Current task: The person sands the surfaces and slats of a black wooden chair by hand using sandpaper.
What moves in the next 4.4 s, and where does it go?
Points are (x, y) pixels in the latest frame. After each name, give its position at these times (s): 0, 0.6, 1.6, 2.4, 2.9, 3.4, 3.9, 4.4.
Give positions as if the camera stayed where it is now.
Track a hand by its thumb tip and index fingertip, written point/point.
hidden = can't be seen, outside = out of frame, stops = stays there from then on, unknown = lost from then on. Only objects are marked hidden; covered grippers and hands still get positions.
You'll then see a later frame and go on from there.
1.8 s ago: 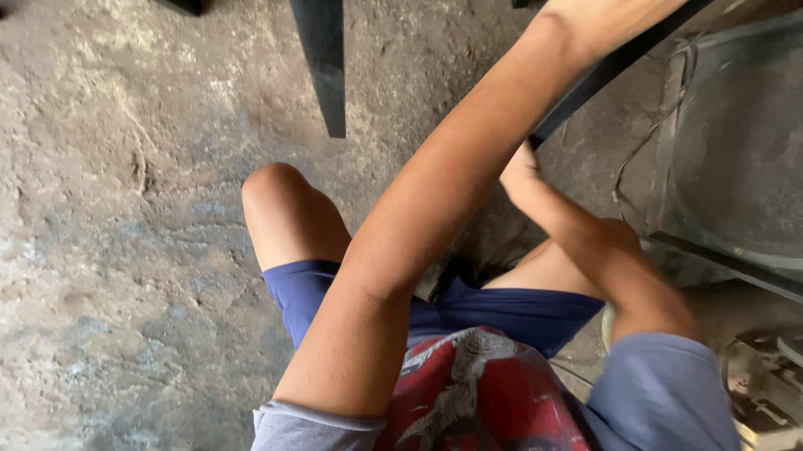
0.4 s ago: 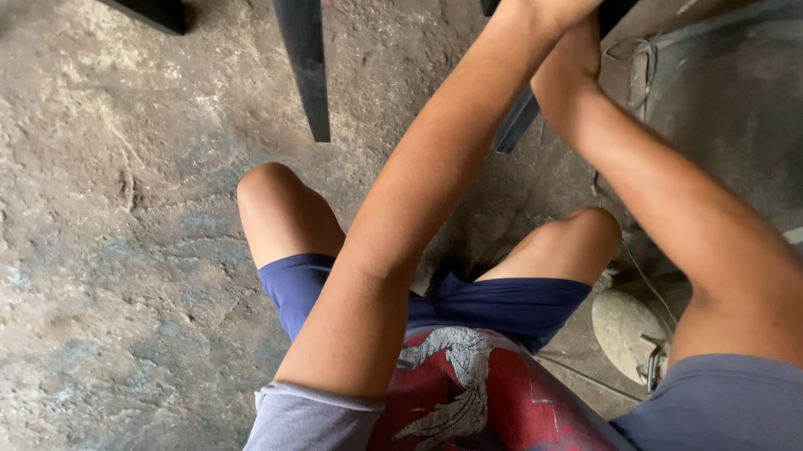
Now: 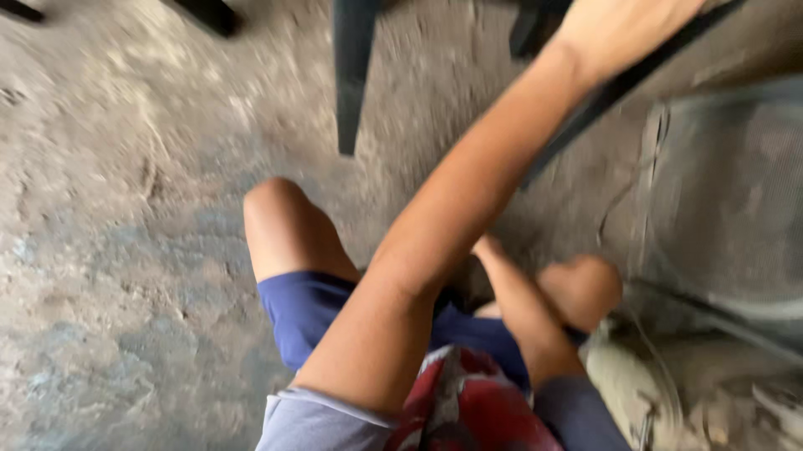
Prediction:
black wooden slat-back chair: hidden outside outside outside outside (592, 63) (606, 62) (637, 48)
grey sandpaper sheet: hidden (681, 17) (690, 80) (780, 58) (691, 142) (619, 210) (559, 267) (574, 301)
yellow and blue-grey sandpaper piece: hidden hidden outside (644, 27) (613, 84) (580, 149) (572, 172) (557, 181)
right hand: (459, 196)/(465, 189) (630, 70)/(652, 32) (641, 122)/(680, 86) (687, 88)/(763, 42) unknown

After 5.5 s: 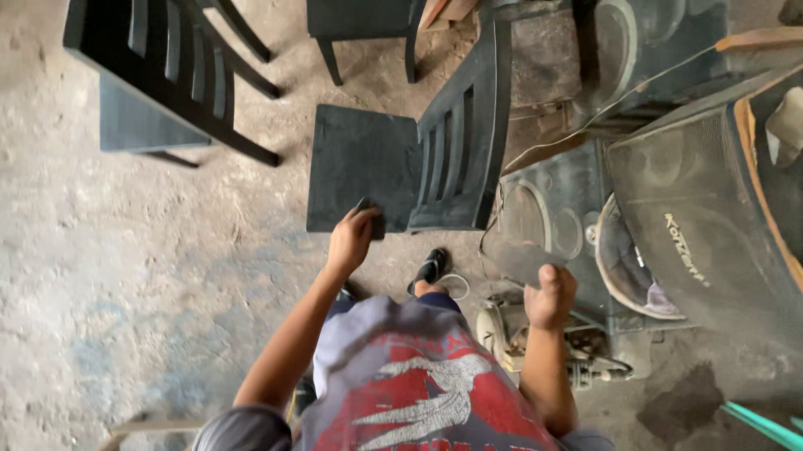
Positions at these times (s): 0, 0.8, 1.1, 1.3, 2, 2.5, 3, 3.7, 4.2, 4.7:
black wooden slat-back chair: (408, 169) (422, 151) (417, 147) (423, 150) (426, 161) (421, 146) (427, 180) (425, 255) (399, 219) (382, 196)
grey sandpaper sheet: (527, 263) (585, 231) (588, 91) (553, 12) (471, 8) (446, 92) (416, 115) (387, 120) (357, 178) (360, 187)
yellow and blue-grey sandpaper piece: (369, 213) (477, 140) (475, 146) (476, 147) (476, 151) (479, 73) (472, 197) hidden hidden hidden
left hand: (369, 222)/(375, 213) (500, 187)/(481, 143) (500, 184)/(486, 145) (499, 179)/(483, 152) (509, 171)/(485, 159) (507, 69)/(493, 67) (502, 181)/(480, 183) (478, 321)/(462, 321) unknown
right hand: (551, 273)/(534, 252) (616, 242)/(602, 218) (617, 95)/(598, 82) (584, 10)/(572, 4) outside/(465, 16) (457, 67)/(462, 83) (423, 89)/(414, 114) (383, 112)/(382, 123) (361, 170)/(354, 180) (368, 174)/(367, 188)

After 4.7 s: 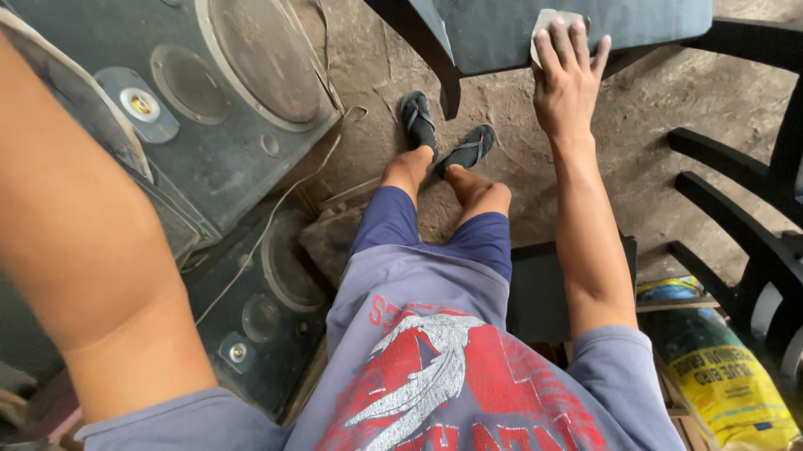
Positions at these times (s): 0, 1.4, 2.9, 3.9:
black wooden slat-back chair: (514, 31) (505, 27) (483, 16) (517, 19)
grey sandpaper sheet: (557, 35) (479, 71) (657, 29) (611, 88)
yellow and blue-grey sandpaper piece: hidden (406, 13) (410, 90) (604, 1)
left hand: (291, 11)/outside (463, 40)/(419, 13) (476, 94)/(432, 78) (593, 43)/(599, 11)
right hand: (541, 68)/(542, 38) (482, 79)/(481, 66) (633, 31)/(648, 9) (603, 78)/(630, 69)

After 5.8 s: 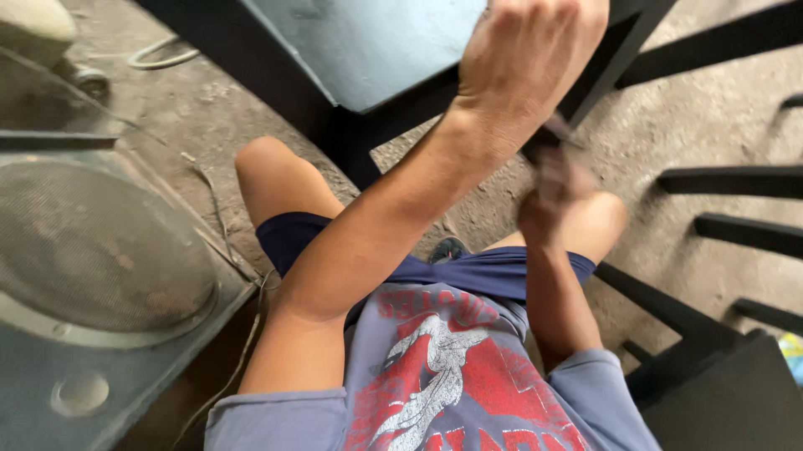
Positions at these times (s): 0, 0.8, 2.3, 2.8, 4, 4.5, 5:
black wooden slat-back chair: hidden (424, 44) (373, 139) (366, 137) hidden hidden (419, 17)
grey sandpaper sheet: (558, 135) outside (389, 193) (393, 198) (396, 205) (466, 163) (571, 98)
yellow and blue-grey sandpaper piece: hidden (222, 163) hidden hidden hidden hidden (214, 27)
right hand: (544, 148)/(542, 129) outside (404, 195)/(386, 200) (400, 204)/(395, 223) (405, 217)/(385, 225) (466, 200)/(463, 187) (495, 125)/(507, 89)

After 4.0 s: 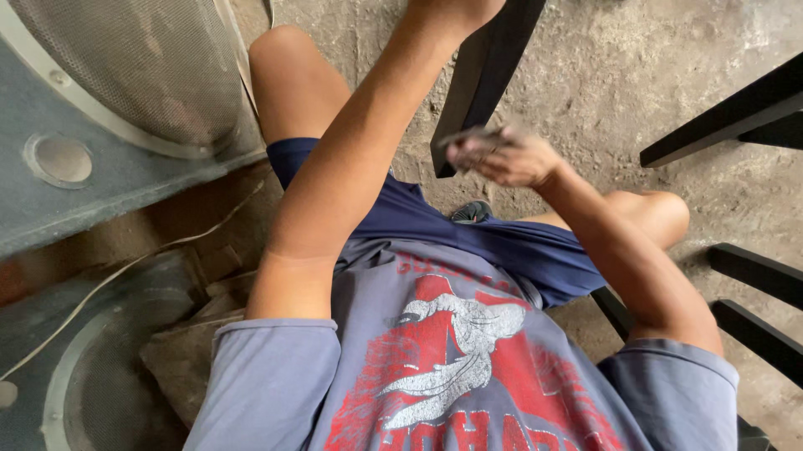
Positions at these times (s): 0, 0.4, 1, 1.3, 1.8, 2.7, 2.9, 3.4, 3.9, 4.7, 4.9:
grey sandpaper sheet: (474, 138) (611, 120) outside outside outside outside outside outside hidden hidden hidden
right hand: (474, 156)/(453, 152) (580, 164)/(589, 147) (702, 83)/(777, 34) (768, 37)/outside (523, 66)/(549, 0) outside outside (510, 26)/outside unknown

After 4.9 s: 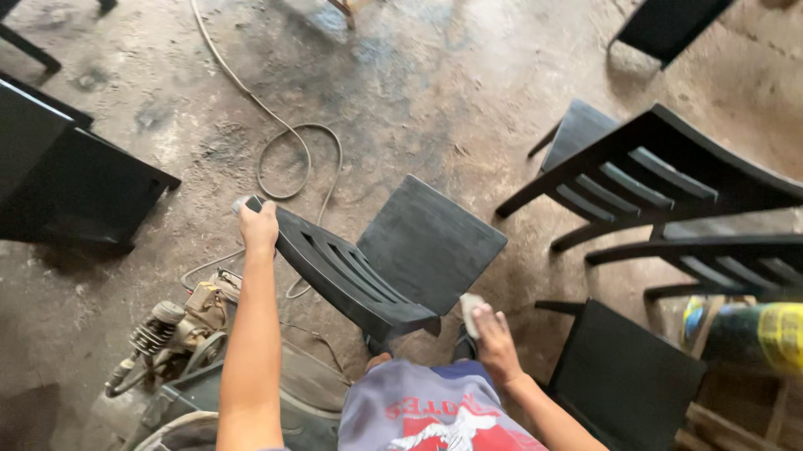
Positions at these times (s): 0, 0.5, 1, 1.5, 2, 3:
black wooden slat-back chair: (383, 269) (409, 282) (432, 292) (446, 293) (427, 291) (419, 284)
grey sandpaper sheet: (474, 313) (438, 326) (453, 338) (542, 340) (547, 348) (558, 367)
yellow and blue-grey sandpaper piece: (243, 205) (299, 213) (294, 256) (390, 282) (328, 258) hidden
left hand: (269, 203)/(251, 197) (281, 217)/(290, 210) (275, 264)/(288, 259) (369, 283)/(379, 284) (326, 248)/(324, 247) (369, 275)/(376, 305)
right hand: (479, 337)/(469, 313) (446, 345)/(437, 330) (462, 357)/(455, 338) (533, 358)/(534, 352) (539, 396)/(537, 390) (567, 397)/(538, 358)

